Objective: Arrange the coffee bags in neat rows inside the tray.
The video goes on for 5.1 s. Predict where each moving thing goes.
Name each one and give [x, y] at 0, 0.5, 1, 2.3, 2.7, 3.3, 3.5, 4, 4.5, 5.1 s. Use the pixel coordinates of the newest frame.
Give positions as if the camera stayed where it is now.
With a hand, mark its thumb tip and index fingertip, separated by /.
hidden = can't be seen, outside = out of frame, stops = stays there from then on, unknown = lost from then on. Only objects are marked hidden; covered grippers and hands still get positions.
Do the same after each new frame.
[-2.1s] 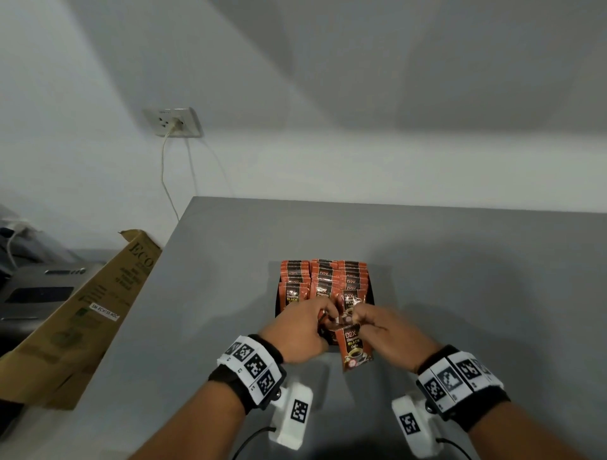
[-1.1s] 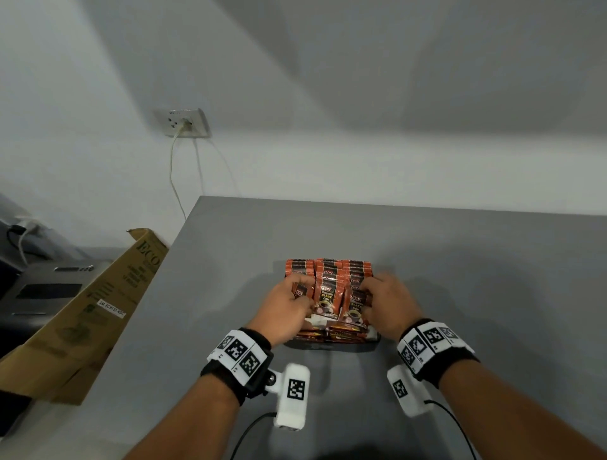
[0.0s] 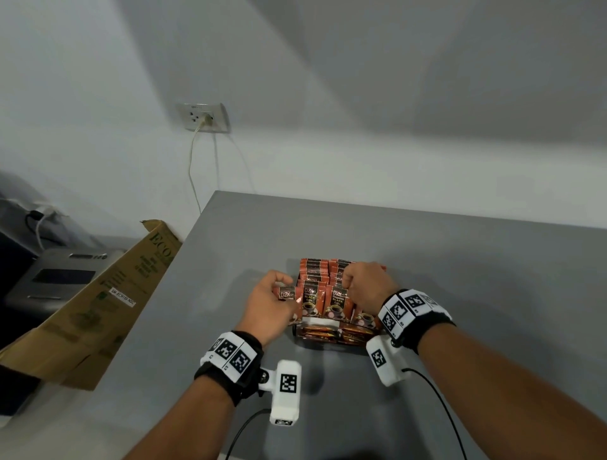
orange coffee sachet: [286, 295] [320, 301] hidden hidden hidden hidden hidden hidden hidden hidden
bunch of orange coffee sachets: [355, 336] [355, 336] [344, 328] [350, 300] [346, 289] [331, 269] [330, 265] [331, 276] [335, 270] [318, 266]
small stack of orange coffee sachets: hidden hidden hidden hidden hidden [373, 282] [359, 287] [379, 269] [379, 266] [357, 288]
left hand: [296, 304]/[294, 286] [314, 297]/[321, 293] [333, 329]/[335, 316] [357, 286]/[360, 276] [353, 283]/[348, 266] [337, 278]/[326, 246] [349, 282]/[328, 248] [334, 275]/[332, 255] [343, 285]/[337, 263] [336, 279]/[326, 251]
right hand: [358, 288]/[345, 292] [361, 331]/[357, 322] [356, 335]/[351, 326] [333, 328]/[332, 261] [347, 291]/[338, 262] [368, 281]/[376, 263] [354, 282]/[348, 271] [372, 263]/[369, 256] [371, 261]/[370, 255] [352, 283]/[345, 271]

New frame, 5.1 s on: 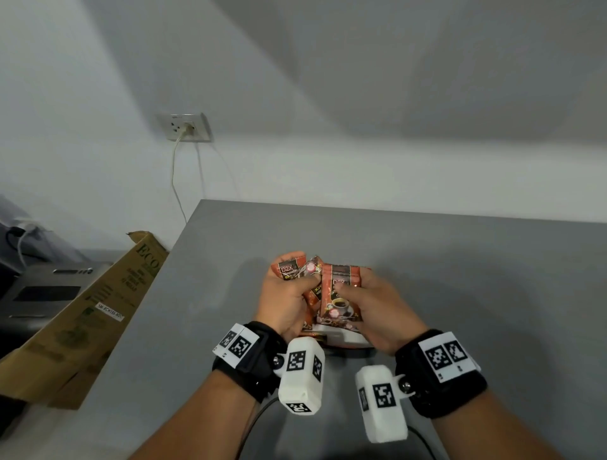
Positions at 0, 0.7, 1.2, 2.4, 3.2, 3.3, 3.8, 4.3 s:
bunch of orange coffee sachets: [300, 272] [308, 286] [323, 291] [319, 280] [291, 287] [292, 287] [300, 294] [274, 289]
small stack of orange coffee sachets: [340, 292] [357, 268] hidden hidden hidden hidden hidden hidden
left hand: [319, 284]/[309, 257] [313, 280]/[320, 272] [311, 263]/[338, 274] [338, 294]/[323, 256] [301, 302]/[309, 279] [303, 304]/[313, 283] [311, 313]/[310, 283] [289, 297]/[286, 280]
right hand: [336, 288]/[328, 275] [358, 262]/[349, 256] [329, 285]/[322, 270] [336, 276]/[325, 266] [360, 310]/[355, 299] [355, 317]/[354, 304] [351, 321]/[350, 317] [338, 297]/[332, 293]

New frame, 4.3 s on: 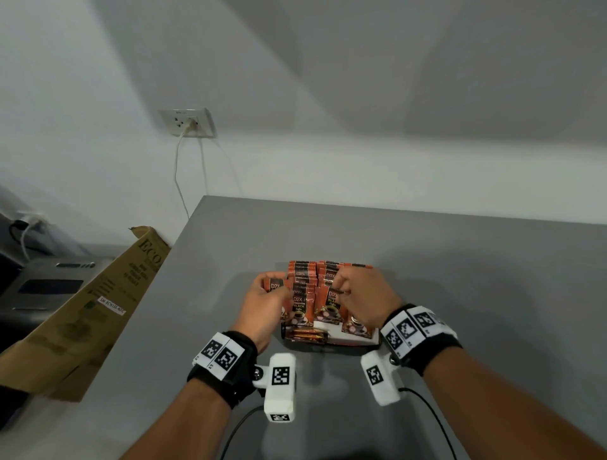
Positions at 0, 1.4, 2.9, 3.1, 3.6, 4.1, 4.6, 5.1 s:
bunch of orange coffee sachets: [276, 285] [295, 294] hidden hidden hidden hidden hidden hidden
orange coffee sachet: hidden hidden [328, 293] [337, 284] [309, 308] [298, 313] stops
left hand: [291, 294]/[288, 277] [298, 304]/[305, 283] [322, 325]/[317, 291] [308, 354]/[314, 318] [301, 340]/[312, 334] [301, 344]/[314, 334] [302, 342]/[314, 327] [301, 344]/[314, 333]
right hand: [339, 294]/[333, 290] [368, 311]/[360, 305] [334, 286]/[332, 289] [350, 278]/[344, 281] [321, 301]/[310, 299] [315, 310]/[305, 311] [338, 329]/[337, 339] [333, 332]/[332, 347]

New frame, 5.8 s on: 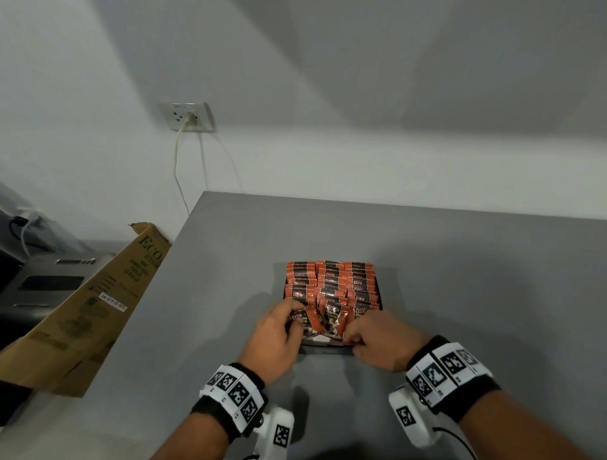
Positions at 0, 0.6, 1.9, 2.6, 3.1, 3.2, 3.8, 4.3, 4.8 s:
bunch of orange coffee sachets: [308, 321] [318, 280] [325, 282] [320, 281] [313, 290] [317, 288] [313, 271] [311, 281] [309, 281]
small stack of orange coffee sachets: hidden hidden hidden [339, 280] [360, 268] [353, 276] [358, 271] [352, 272] [350, 283]
left hand: [301, 318]/[309, 309] [311, 274]/[313, 269] [330, 281]/[328, 261] [333, 284]/[325, 260] [313, 280]/[319, 262] [321, 281]/[318, 261] [320, 276]/[307, 252] [325, 282]/[320, 262] [321, 277]/[312, 260]
right hand: [354, 346]/[343, 344] [332, 283]/[330, 276] [346, 269]/[340, 254] [338, 277]/[332, 270] [360, 264]/[351, 257] [350, 269]/[340, 264] [352, 268]/[349, 261] [348, 266]/[342, 259] [342, 279]/[336, 272]

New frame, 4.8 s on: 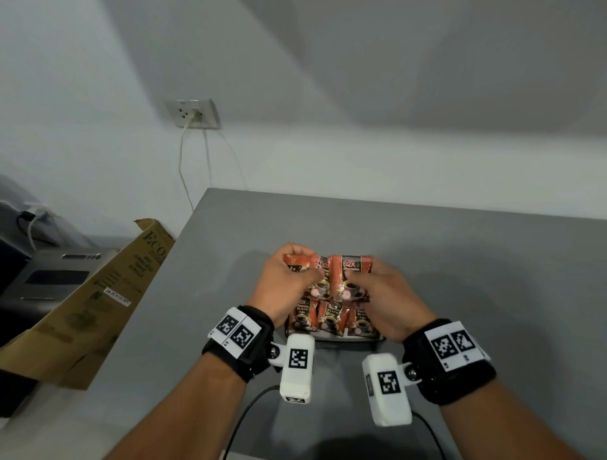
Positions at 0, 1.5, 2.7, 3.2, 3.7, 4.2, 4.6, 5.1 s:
bunch of orange coffee sachets: [311, 275] [323, 288] [266, 281] [274, 291] [280, 277] [291, 289] [320, 287] [305, 285]
orange coffee sachet: hidden hidden hidden hidden [339, 294] [331, 319] [334, 323] [334, 323]
left hand: [324, 272]/[315, 255] [329, 289]/[345, 278] [278, 275]/[271, 255] [281, 294]/[280, 268] [296, 282]/[293, 265] [298, 304]/[300, 280] [343, 310]/[333, 275] [314, 296]/[316, 274]
right hand: [344, 274]/[338, 267] [319, 316]/[303, 263] [332, 298]/[318, 302] [314, 305]/[310, 304] [356, 287]/[351, 286] [347, 312]/[339, 312] [332, 290]/[329, 283] [376, 309]/[365, 308]

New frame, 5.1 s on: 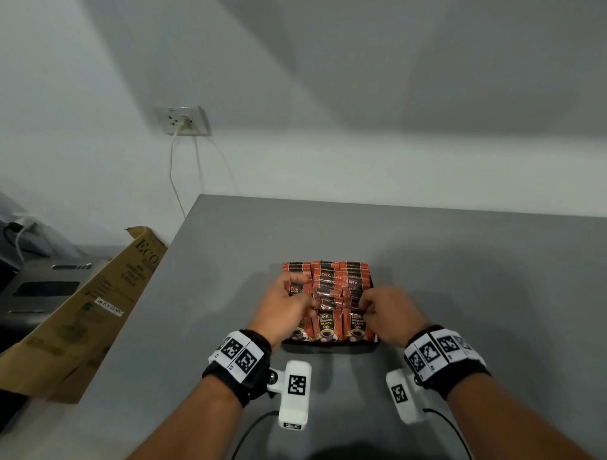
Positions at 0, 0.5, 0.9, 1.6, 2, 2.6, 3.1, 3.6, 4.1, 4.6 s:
bunch of orange coffee sachets: [298, 289] [317, 299] [293, 294] hidden hidden hidden hidden hidden hidden hidden
left hand: [307, 300]/[309, 278] [335, 321]/[329, 286] [293, 293]/[302, 284] [302, 318]/[305, 306] [302, 315]/[303, 306] [318, 295]/[308, 265] [320, 295]/[311, 265] [318, 293]/[311, 264] [316, 286]/[304, 257] [307, 309]/[288, 278]
right hand: [369, 312]/[358, 311] [334, 301]/[330, 292] [367, 308]/[357, 305] [361, 324]/[359, 312] [359, 323]/[357, 321] [335, 298]/[347, 267] [331, 298]/[341, 267] [327, 296]/[331, 269] [335, 288]/[352, 258] [350, 312]/[372, 281]

